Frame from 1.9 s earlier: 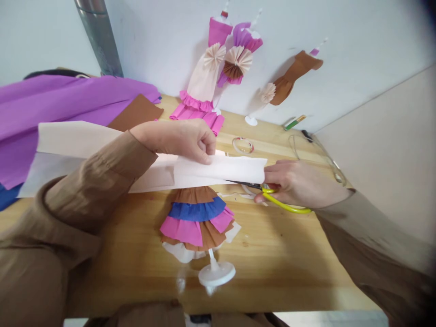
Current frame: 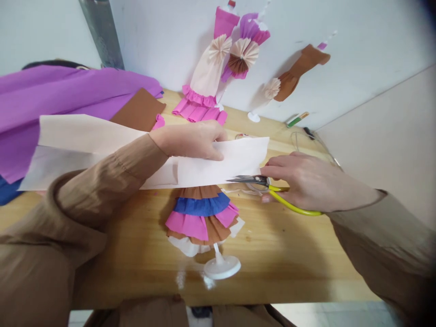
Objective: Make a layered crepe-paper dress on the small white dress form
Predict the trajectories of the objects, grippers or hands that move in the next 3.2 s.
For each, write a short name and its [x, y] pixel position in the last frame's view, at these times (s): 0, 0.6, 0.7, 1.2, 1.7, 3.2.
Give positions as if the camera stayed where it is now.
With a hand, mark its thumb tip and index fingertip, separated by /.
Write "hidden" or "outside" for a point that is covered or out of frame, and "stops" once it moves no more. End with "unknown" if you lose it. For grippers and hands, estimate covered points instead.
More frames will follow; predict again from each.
yellow-handled scissors: [274, 190] [264, 189] [263, 191] [260, 192] [260, 192] [248, 196]
left hand: [217, 158]/[229, 155] [220, 161]/[231, 157] [220, 160]/[231, 156] [221, 162]/[232, 157] [221, 162]/[230, 159] [222, 169]/[231, 168]
right hand: [259, 193]/[261, 184] [251, 193]/[242, 179] [251, 193]/[240, 179] [247, 195]/[235, 178] [245, 200]/[232, 182] [230, 203]/[219, 186]

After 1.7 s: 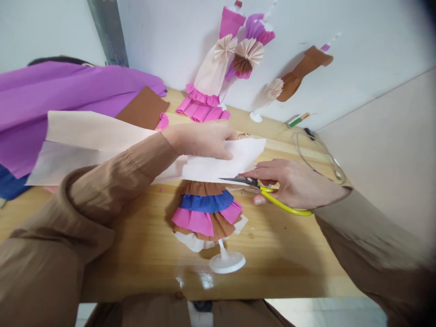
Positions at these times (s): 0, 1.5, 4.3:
yellow-handled scissors: [264, 190] [253, 193] hidden
wide cream crepe-paper strip: [223, 162] [229, 164] [236, 157]
left hand: [227, 160]/[235, 157] [228, 166]/[237, 166] [230, 158]/[240, 160]
right hand: [249, 197]/[236, 180] [236, 200]/[223, 184] unknown

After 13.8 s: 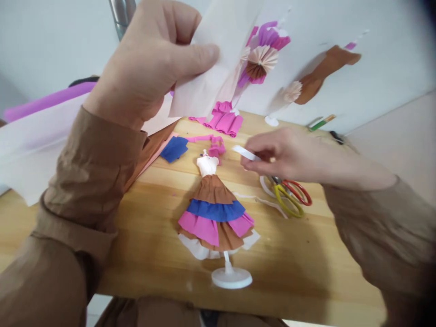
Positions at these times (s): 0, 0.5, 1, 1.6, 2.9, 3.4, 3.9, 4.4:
wide cream crepe-paper strip: hidden [240, 68] [248, 71] [249, 72] hidden [247, 112] [260, 153] [248, 139]
long thin cream paper offcut: [260, 200] [264, 193] [351, 212] [396, 202] hidden hidden hidden hidden
short curled cream paper offcut: [245, 153] [277, 189] [346, 201] [392, 169] hidden hidden hidden hidden
right hand: [236, 166]/[256, 170] [278, 197]/[273, 201] [341, 185]/[342, 201] [391, 180]/[402, 176] unknown

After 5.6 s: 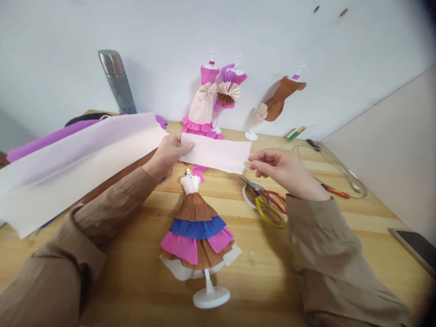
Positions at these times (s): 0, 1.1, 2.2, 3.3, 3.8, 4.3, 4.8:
wide cream crepe-paper strip: [215, 153] [232, 146] [225, 154] [220, 158] [214, 165] [214, 164] [211, 166]
left hand: [202, 148]/[197, 146] [210, 166]/[206, 124] [207, 155]/[205, 151] [206, 154]/[205, 134] [209, 159]/[209, 133] [217, 163]/[213, 160] [206, 150]/[203, 155]
right hand: [245, 165]/[248, 163] [255, 148]/[252, 154] [243, 159]/[246, 160] [240, 161]/[243, 157] [228, 173]/[229, 160] [224, 173]/[232, 177] [221, 175]/[230, 180]

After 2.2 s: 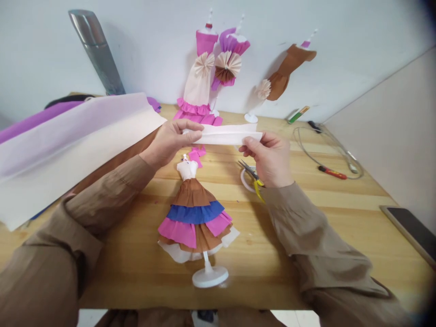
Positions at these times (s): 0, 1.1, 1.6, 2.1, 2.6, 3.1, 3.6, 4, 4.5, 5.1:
wide cream crepe-paper strip: [223, 135] [218, 141] [212, 148] [211, 147] [208, 149] [208, 150] [212, 155] [214, 154] [221, 148] [226, 140]
left hand: [204, 137]/[202, 132] [202, 135]/[201, 113] [206, 141]/[205, 112] [214, 145]/[210, 143] [203, 131]/[199, 137] [209, 142]/[205, 147] [215, 140]/[211, 147] [220, 145]/[215, 152] [223, 157]/[209, 164] [223, 154]/[221, 157]
right hand: [243, 140]/[245, 141] [239, 142]/[243, 139] [226, 156]/[227, 142] [222, 156]/[230, 161] [219, 158]/[228, 163] [217, 160]/[225, 164] [214, 164]/[214, 156] [217, 164]/[220, 168] [224, 154]/[226, 159] [225, 153]/[225, 156]

